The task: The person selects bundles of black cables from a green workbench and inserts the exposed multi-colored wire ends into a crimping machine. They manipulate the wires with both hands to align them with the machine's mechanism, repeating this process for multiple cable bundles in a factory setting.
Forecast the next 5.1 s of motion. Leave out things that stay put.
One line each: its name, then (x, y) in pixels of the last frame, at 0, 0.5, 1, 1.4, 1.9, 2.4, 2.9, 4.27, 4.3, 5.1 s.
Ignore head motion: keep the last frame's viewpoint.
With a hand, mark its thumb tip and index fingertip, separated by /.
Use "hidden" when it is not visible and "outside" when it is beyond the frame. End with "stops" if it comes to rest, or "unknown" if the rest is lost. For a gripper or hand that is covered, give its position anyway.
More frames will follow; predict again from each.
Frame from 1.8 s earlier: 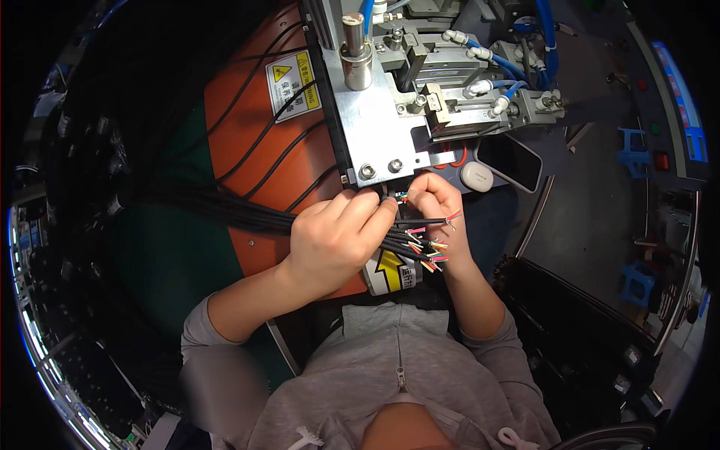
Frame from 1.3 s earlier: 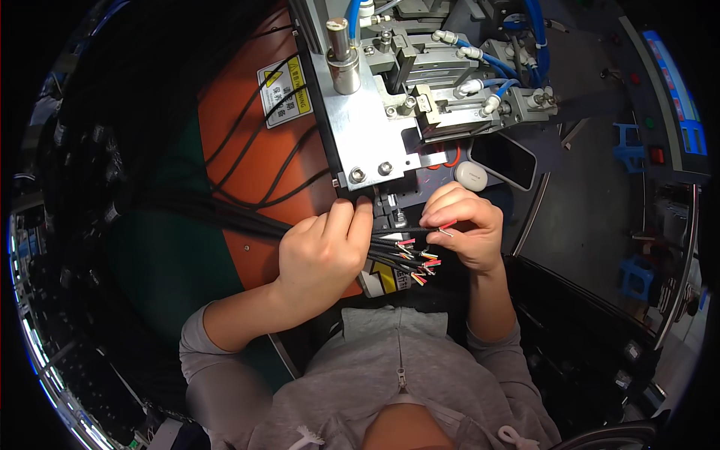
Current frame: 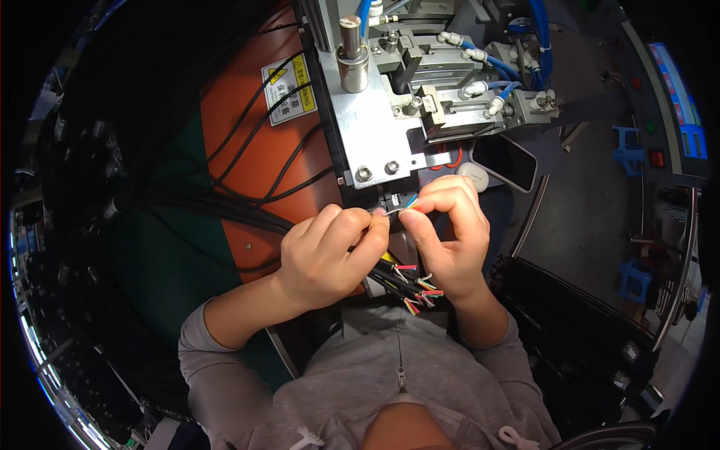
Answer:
left hand: (371, 225)/(380, 215) (372, 227)/(398, 209) (367, 221)/(391, 202) (369, 226)/(384, 204) (357, 234)/(365, 209) (375, 245)/(399, 217) (386, 234)/(382, 215) (369, 226)/(389, 204) (369, 227)/(389, 204) (348, 226)/(354, 210)
right hand: (400, 212)/(416, 208) (411, 204)/(414, 199) (408, 196)/(413, 197) (402, 193)/(409, 184) (405, 198)/(410, 193) (402, 240)/(412, 229) (390, 236)/(394, 221) (407, 198)/(413, 201) (407, 196)/(413, 200) (412, 233)/(414, 212)

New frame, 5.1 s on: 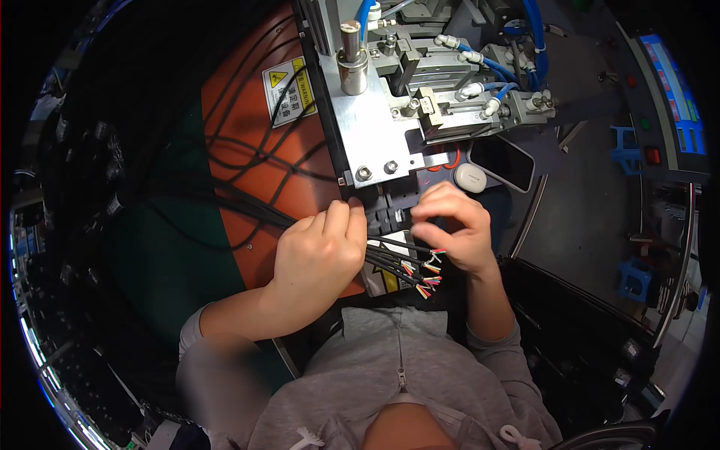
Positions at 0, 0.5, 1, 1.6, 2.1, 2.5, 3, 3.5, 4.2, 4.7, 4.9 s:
bundle of black cables: (259, 210) (262, 207) (263, 209) (264, 209) (263, 208) (270, 213) (272, 214) (273, 215) (272, 207) (270, 204) (266, 204)
left hand: (348, 226)/(354, 210) (386, 245)/(402, 219) (385, 238)/(389, 219) (382, 236)/(382, 224) (373, 236)/(382, 216) (373, 240)/(389, 211) (373, 233)/(397, 214) (372, 228)/(401, 210) (367, 226)/(384, 201) (358, 231)/(368, 212) (362, 225)/(363, 205)
right hand: (411, 232)/(413, 212) (423, 237)/(437, 225) (400, 230)/(420, 220) (396, 213)/(407, 208) (400, 214)/(417, 211) (412, 205)/(422, 207) (413, 208)/(419, 205) (412, 203)/(418, 203) (406, 199)/(406, 200) (406, 193)/(412, 191) (411, 238)/(415, 221)

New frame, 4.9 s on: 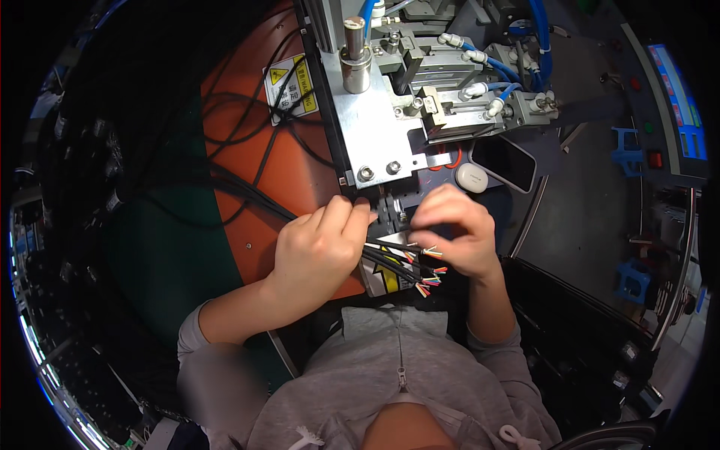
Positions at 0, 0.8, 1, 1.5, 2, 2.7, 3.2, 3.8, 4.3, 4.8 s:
left hand: (363, 224)/(364, 204) (388, 237)/(382, 224) (384, 236)/(380, 225) (374, 233)/(400, 215) (371, 226)/(389, 204) (356, 226)/(360, 212) (385, 237)/(393, 212) (385, 232)/(385, 222) (373, 226)/(377, 227) (376, 231)/(400, 214)
right hand: (412, 238)/(417, 222) (394, 224)/(403, 212) (397, 217)/(411, 212) (416, 205)/(419, 204) (409, 198)/(413, 198) (414, 193)/(422, 189) (403, 236)/(419, 222) (398, 231)/(401, 217) (403, 218)/(418, 214) (416, 207)/(417, 201)

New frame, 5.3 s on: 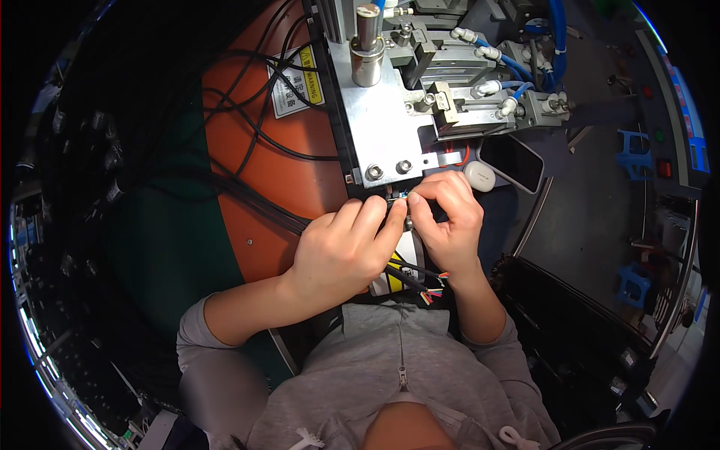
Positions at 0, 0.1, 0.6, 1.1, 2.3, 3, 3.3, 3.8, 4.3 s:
bundle of black cables: (270, 210) (271, 211) (268, 207) (266, 192) (267, 205) (270, 199) (269, 203) (271, 200) (273, 208)
left hand: (376, 220)/(400, 201) (376, 219)/(400, 200) (372, 224)/(397, 201) (376, 214)/(389, 196) (396, 238)/(396, 218) (390, 238)/(390, 222) (393, 240)/(394, 227) (378, 234)/(400, 212) (369, 222)/(396, 203)
right hand: (413, 195)/(418, 196) (413, 195)/(418, 196) (412, 194)/(416, 192) (408, 196)/(411, 192) (406, 228)/(435, 214) (406, 231)/(407, 216) (414, 214)/(427, 208) (429, 213)/(430, 212) (415, 201)/(421, 203)

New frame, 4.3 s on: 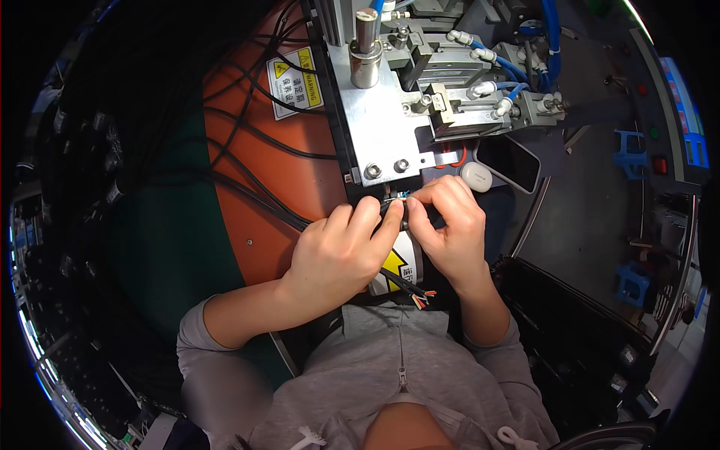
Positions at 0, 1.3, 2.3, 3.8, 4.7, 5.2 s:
left hand: (368, 222)/(394, 202) (391, 236)/(406, 210) (393, 236)/(393, 225) (376, 226)/(402, 206) (372, 223)/(388, 197) (359, 227)/(367, 208)
right hand: (413, 201)/(419, 202) (413, 232)/(420, 213) (411, 227)/(417, 215) (418, 200)/(421, 197) (409, 195)/(414, 190) (405, 194)/(411, 194)

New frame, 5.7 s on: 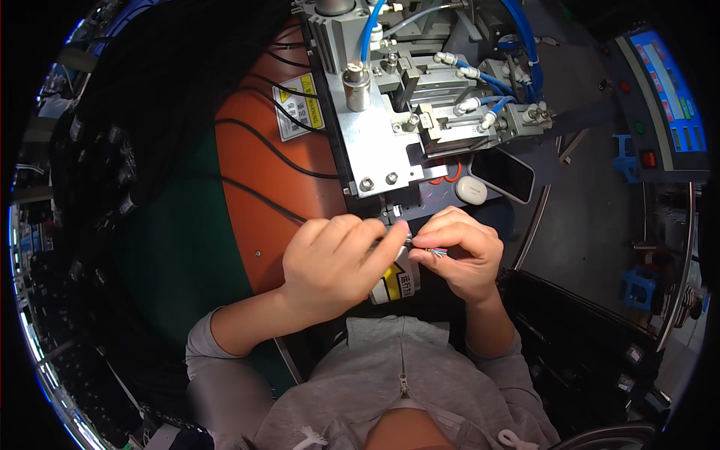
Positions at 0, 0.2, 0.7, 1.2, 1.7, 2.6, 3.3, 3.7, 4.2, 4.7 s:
bundle of black cables: (274, 206) (280, 192) (277, 208) (283, 201) (284, 192) (273, 207) (287, 178) hidden hidden hidden
left hand: (380, 254)/(395, 223) (382, 248)/(383, 235) (389, 250)/(383, 236) (384, 248)/(385, 242) (373, 236)/(381, 230) (373, 240)/(387, 215) (367, 237)/(369, 220) (468, 426)/(570, 429) unknown
right hand: (405, 258)/(415, 243) (406, 244)/(419, 233) (400, 244)/(418, 224) (399, 244)/(403, 233) (403, 226)/(418, 224) (410, 208)/(412, 207) (417, 199)/(419, 202) (483, 208)/(488, 207) (551, 373)/(554, 377) (531, 445)/(536, 437)

